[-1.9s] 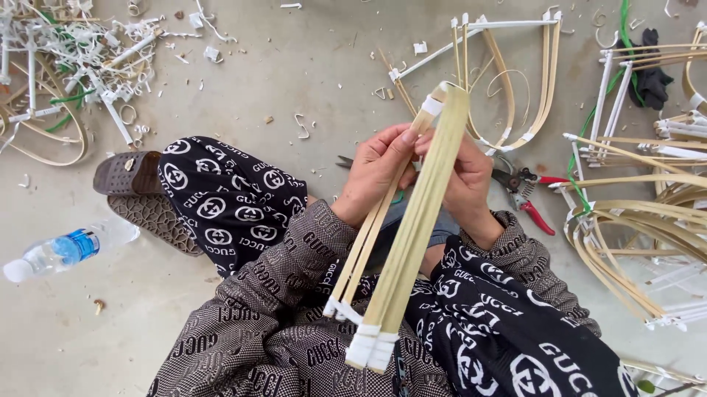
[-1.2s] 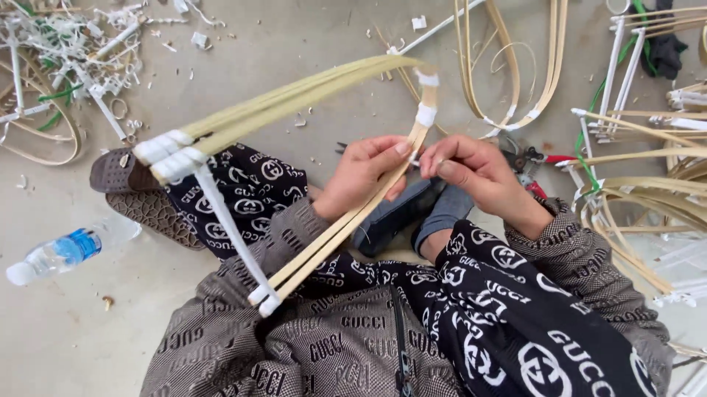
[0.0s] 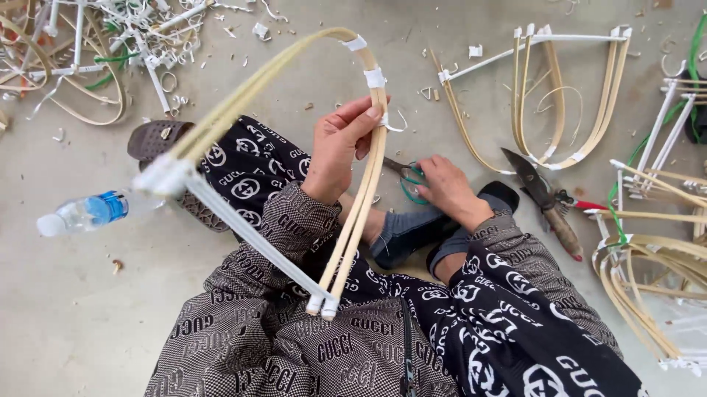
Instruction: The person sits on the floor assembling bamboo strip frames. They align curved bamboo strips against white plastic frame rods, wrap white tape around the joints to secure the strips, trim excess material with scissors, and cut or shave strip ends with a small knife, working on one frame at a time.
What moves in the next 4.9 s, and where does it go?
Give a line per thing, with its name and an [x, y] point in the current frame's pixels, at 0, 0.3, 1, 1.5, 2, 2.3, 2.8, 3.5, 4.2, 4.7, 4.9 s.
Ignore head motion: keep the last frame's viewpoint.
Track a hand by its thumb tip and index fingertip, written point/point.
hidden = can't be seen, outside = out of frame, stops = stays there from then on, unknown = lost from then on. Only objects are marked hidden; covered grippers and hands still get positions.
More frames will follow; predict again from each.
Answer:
curved bamboo frame with white rods: [287, 160] [268, 136] [312, 116] [418, 108] [488, 94] [458, 128] [441, 114] [498, 138] [556, 113] [496, 55] hidden
teal-handled scissors: [407, 176] [436, 167] [454, 169] [617, 129] outside [641, 186] [627, 148] [564, 142] [659, 158] [542, 196] [483, 190]
left hand: [375, 111]/[386, 97] [375, 110]/[384, 98] [397, 121]/[404, 112] [362, 112]/[355, 97] [406, 92]/[404, 67] [408, 49]/[410, 19] [372, 42]/[370, 3] [488, 140]/[508, 122] [415, 167]/[425, 130] [438, 56]/[449, 35] outside
right hand: [421, 189]/[421, 166] [433, 185]/[442, 166] [434, 178]/[456, 164] [471, 175]/[485, 128] [520, 159]/[519, 147] [486, 202]/[481, 182] [492, 169]/[509, 148] [505, 147]/[495, 144] [592, 153]/[591, 151] [510, 186]/[519, 178] [449, 209]/[472, 184]

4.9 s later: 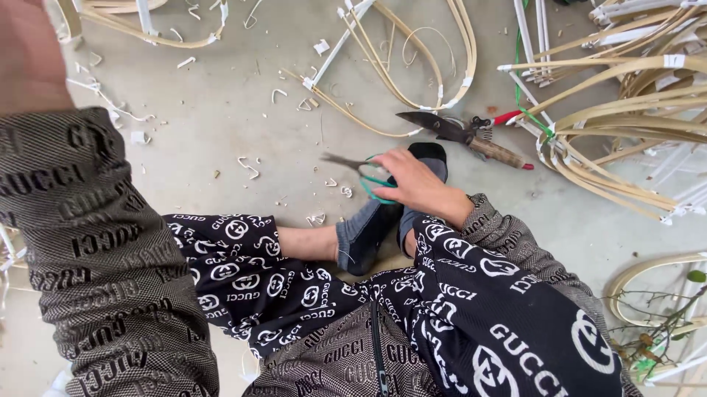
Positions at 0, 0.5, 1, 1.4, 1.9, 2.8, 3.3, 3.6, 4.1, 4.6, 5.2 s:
curved bamboo frame with white rods: [418, 46] [430, 35] [396, 90] [336, 105] [315, 100] [352, 179] [316, 166] [254, 123] [301, 124] [376, 175] [321, 119]
teal-handled scissors: [365, 172] [347, 190] stops
white tape strip: hidden hidden [377, 166] [350, 136] [337, 132] [336, 177] [277, 174] [267, 153] [310, 174] [350, 193] [308, 164]
left hand: outside [288, 140]/[296, 123] [372, 180]/[381, 156] [345, 171]/[355, 134] [335, 164]/[318, 110] [308, 180]/[318, 179] [248, 186]/[262, 175] [263, 181]/[268, 161] [303, 201]/[306, 181] [337, 227]/[340, 174] [296, 193]/[252, 140]
right hand: [374, 192]/[379, 158] [431, 73]/[432, 65] [473, 51]/[449, 60] [379, 181]/[371, 153] [353, 178]/[355, 150] [374, 168]/[373, 171] [363, 128]/[362, 110] [351, 173]/[348, 164] [323, 176]/[333, 170] [332, 141]/[335, 149] [337, 149]/[330, 147]

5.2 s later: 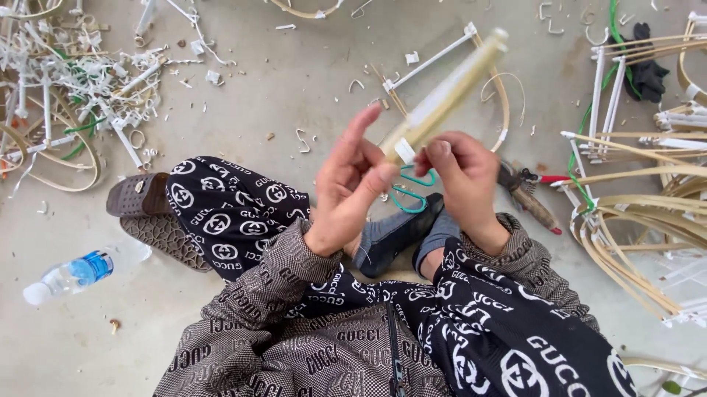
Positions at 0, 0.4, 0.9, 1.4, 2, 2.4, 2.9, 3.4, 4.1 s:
curved bamboo frame with white rods: [433, 116] [484, 202] [403, 104] [420, 101] [392, 94] [398, 91] [380, 75] [490, 137] [396, 97]
white tape strip: [405, 151] [448, 192] [409, 156] [426, 153] [426, 151] [442, 159] [450, 136] [452, 148] [432, 128]
left hand: [391, 171]/[372, 109] [425, 218]/[445, 171] [400, 171]/[389, 120] [406, 175]/[388, 122] [412, 168]/[408, 125] [430, 172]/[434, 130] [417, 166]/[441, 112] [433, 179]/[425, 119] [408, 170]/[427, 128]
right hand: [432, 148]/[425, 145] [473, 122]/[419, 123] [417, 169]/[428, 160] [421, 159]/[434, 150] [427, 158]/[436, 150] [462, 175]/[491, 139] [450, 147]/[463, 125] [458, 124]/[458, 120] [429, 164]/[443, 139]

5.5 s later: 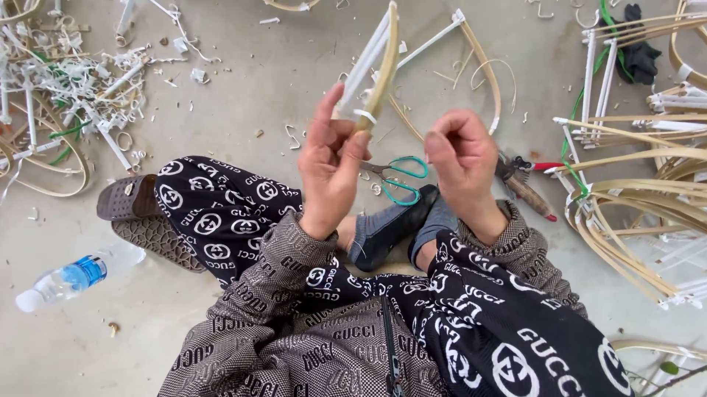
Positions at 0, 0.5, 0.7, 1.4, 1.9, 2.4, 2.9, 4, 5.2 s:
curved bamboo frame with white rods: [372, 83] [354, 89] [318, 85] [422, 130] [384, 134] [352, 121] [347, 109] [390, 104] [312, 123]
knife with dark blade and wooden handle: [519, 185] [519, 185] [519, 185] [508, 166] [503, 159] [490, 154] [496, 170] [488, 218] [477, 236]
white tape strip: [366, 116] [492, 78] [391, 147] [368, 157] stops
left hand: [363, 137]/[335, 88] [332, 123]/[306, 81] [329, 121]/[319, 78] [383, 180]/[383, 132] [386, 181]/[382, 175] [368, 168]/[364, 159] [367, 164]/[369, 150] [393, 177]/[407, 168] [291, 236]/[306, 227]
right hand: [439, 135]/[438, 132] [496, 90]/[493, 96] [404, 147]/[405, 142] [498, 110]/[473, 133] [494, 157]/[502, 151] [486, 164]/[494, 162] [475, 165]/[488, 161] [447, 187]/[436, 156] [428, 212]/[394, 190]

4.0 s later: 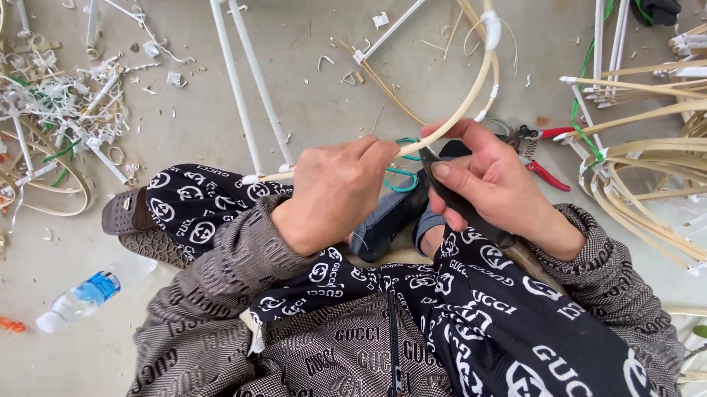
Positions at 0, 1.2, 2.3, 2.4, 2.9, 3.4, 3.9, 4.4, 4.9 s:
curved bamboo frame with white rods: [365, 83] [279, 119] [326, 182] [323, 193] [331, 157] [340, 152] [340, 152] [339, 174] [338, 169]
knife with dark blade and wooden handle: [475, 212] [461, 235] [400, 209] [403, 215] [421, 210] [495, 88] [477, 152] stops
left hand: [380, 164]/[392, 152] [275, 242]/[290, 232] [258, 218]/[278, 214] [255, 218]/[279, 212] [275, 208]/[295, 197] [293, 199]/[316, 177] [299, 197]/[319, 183] [343, 205]/[356, 188] [351, 203]/[365, 186]
right hand: [440, 166]/[427, 133] [421, 198]/[384, 177] [422, 241]/[379, 215] [427, 247]/[382, 219] [447, 210]/[418, 132] [475, 90]/[484, 36] [455, 135]/[447, 78] [406, 199]/[402, 184] [407, 202]/[402, 186]

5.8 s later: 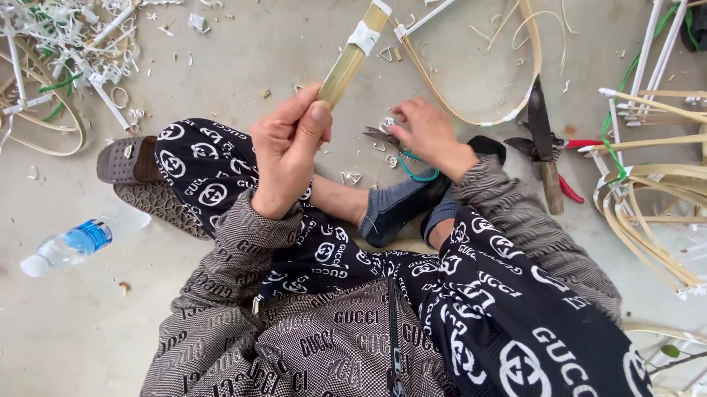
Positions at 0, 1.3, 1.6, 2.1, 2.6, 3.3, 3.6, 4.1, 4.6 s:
curved bamboo frame with white rods: [348, 61] [433, 88] [430, 92] [413, 102] [406, 124] [423, 110] [421, 113] [400, 132] [394, 142]
white tape strip: [388, 125] [427, 141] [419, 123] [420, 151] [424, 161] [408, 147] [409, 151] [457, 135] [432, 128]
left hand: [321, 108]/[328, 85] [420, 140]/[416, 76] [419, 140]/[428, 95] [415, 142]/[431, 100] [423, 149]/[441, 123] [416, 113]/[421, 127] [417, 122]/[418, 127] [424, 156]/[436, 150] [419, 179]/[420, 156]
right hand: [391, 131]/[394, 119] [443, 100]/[424, 98] [438, 119]/[424, 124] [440, 130]/[425, 124] [439, 130]/[440, 117] [440, 147]/[428, 138] [420, 147]/[422, 140] [443, 132]/[458, 119] [429, 125]/[434, 118]

